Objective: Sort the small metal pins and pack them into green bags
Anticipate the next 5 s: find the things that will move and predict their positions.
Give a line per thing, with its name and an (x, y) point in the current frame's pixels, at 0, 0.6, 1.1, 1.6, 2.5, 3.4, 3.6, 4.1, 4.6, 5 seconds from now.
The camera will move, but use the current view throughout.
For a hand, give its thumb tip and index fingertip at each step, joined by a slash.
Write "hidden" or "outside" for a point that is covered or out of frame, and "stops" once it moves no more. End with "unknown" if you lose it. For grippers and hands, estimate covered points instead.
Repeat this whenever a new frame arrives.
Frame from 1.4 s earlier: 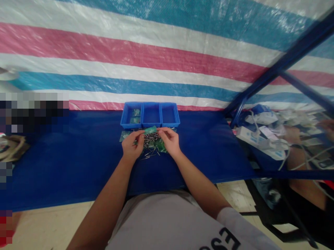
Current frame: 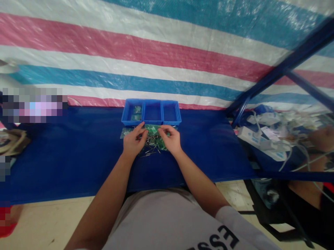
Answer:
left hand: (146, 132)/(144, 123) (146, 132)/(144, 125) (145, 132)/(143, 125) (144, 134)/(145, 131) (145, 133)/(146, 131) (146, 133)/(142, 128) (146, 133)/(146, 128) (141, 132)/(145, 129) (146, 133)/(143, 124) (149, 134)/(149, 130)
right hand: (159, 129)/(159, 128) (158, 129)/(157, 129) (158, 130)/(156, 128) (161, 129)/(157, 127) (158, 130)/(156, 129) (158, 131)/(160, 129) (158, 131)/(158, 130) (159, 130)/(158, 128) (159, 130)/(160, 126) (154, 134)/(157, 127)

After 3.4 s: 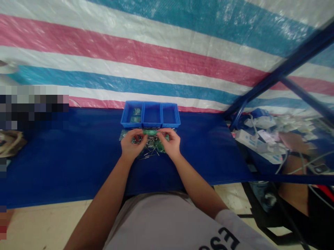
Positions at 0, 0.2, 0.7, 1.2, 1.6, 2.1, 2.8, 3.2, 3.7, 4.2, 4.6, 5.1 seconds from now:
left hand: (146, 134)/(142, 129) (146, 134)/(145, 130) (141, 134)/(145, 131) (146, 134)/(143, 126) (148, 136)/(148, 131) (146, 136)/(146, 134) (147, 136)/(146, 135) (146, 135)/(142, 131) (146, 135)/(147, 133) (147, 135)/(147, 133) (145, 136)/(146, 134) (147, 136)/(144, 139)
right hand: (158, 133)/(159, 131) (158, 133)/(158, 132) (159, 132)/(158, 130) (158, 132)/(160, 128) (154, 136)/(157, 129) (154, 134)/(155, 129) (155, 135)/(155, 134) (156, 134)/(159, 134) (155, 135)/(155, 129) (154, 134)/(153, 134) (153, 136)/(152, 134) (156, 134)/(157, 135)

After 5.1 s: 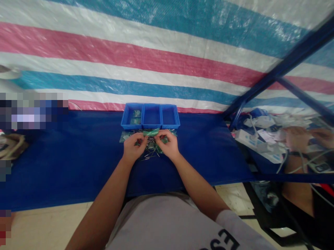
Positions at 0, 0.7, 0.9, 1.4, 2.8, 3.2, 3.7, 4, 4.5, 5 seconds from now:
left hand: (147, 138)/(144, 141) (146, 137)/(145, 132) (145, 137)/(146, 134) (147, 138)/(148, 136) (149, 140)/(151, 140) (146, 138)/(147, 133) (143, 138)/(145, 134) (145, 136)/(143, 133) (147, 137)/(146, 133) (151, 139)/(150, 135)
right hand: (156, 136)/(157, 137) (156, 136)/(155, 135) (156, 136)/(155, 136) (155, 136)/(154, 135) (158, 135)/(157, 134) (155, 136)/(154, 136) (154, 138)/(152, 134) (153, 139)/(152, 134) (153, 137)/(154, 130) (155, 137)/(157, 130)

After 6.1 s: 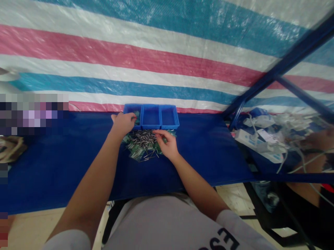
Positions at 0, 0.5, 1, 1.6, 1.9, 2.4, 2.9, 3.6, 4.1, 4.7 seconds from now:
small green plastic bag: (126, 139) (126, 139) (126, 139) (126, 139) (126, 139) (126, 139) (125, 138) (124, 138) (152, 136) (151, 136)
left hand: (136, 117)/(136, 118) (137, 119)/(135, 122) (136, 116)/(138, 116) (135, 117)/(140, 114) (134, 115)/(139, 110) (131, 111)/(135, 106) (129, 137)/(118, 136) (125, 135)/(117, 131) (149, 130)/(148, 129) (145, 136)/(146, 136)

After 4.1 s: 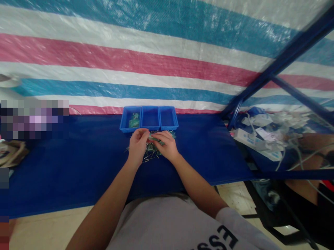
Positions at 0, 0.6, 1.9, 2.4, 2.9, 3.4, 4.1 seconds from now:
left hand: (149, 131)/(148, 130) (145, 138)/(146, 137) (143, 138)/(142, 136) stops
right hand: (153, 140)/(150, 137) (156, 136)/(154, 137) (155, 137)/(155, 135) stops

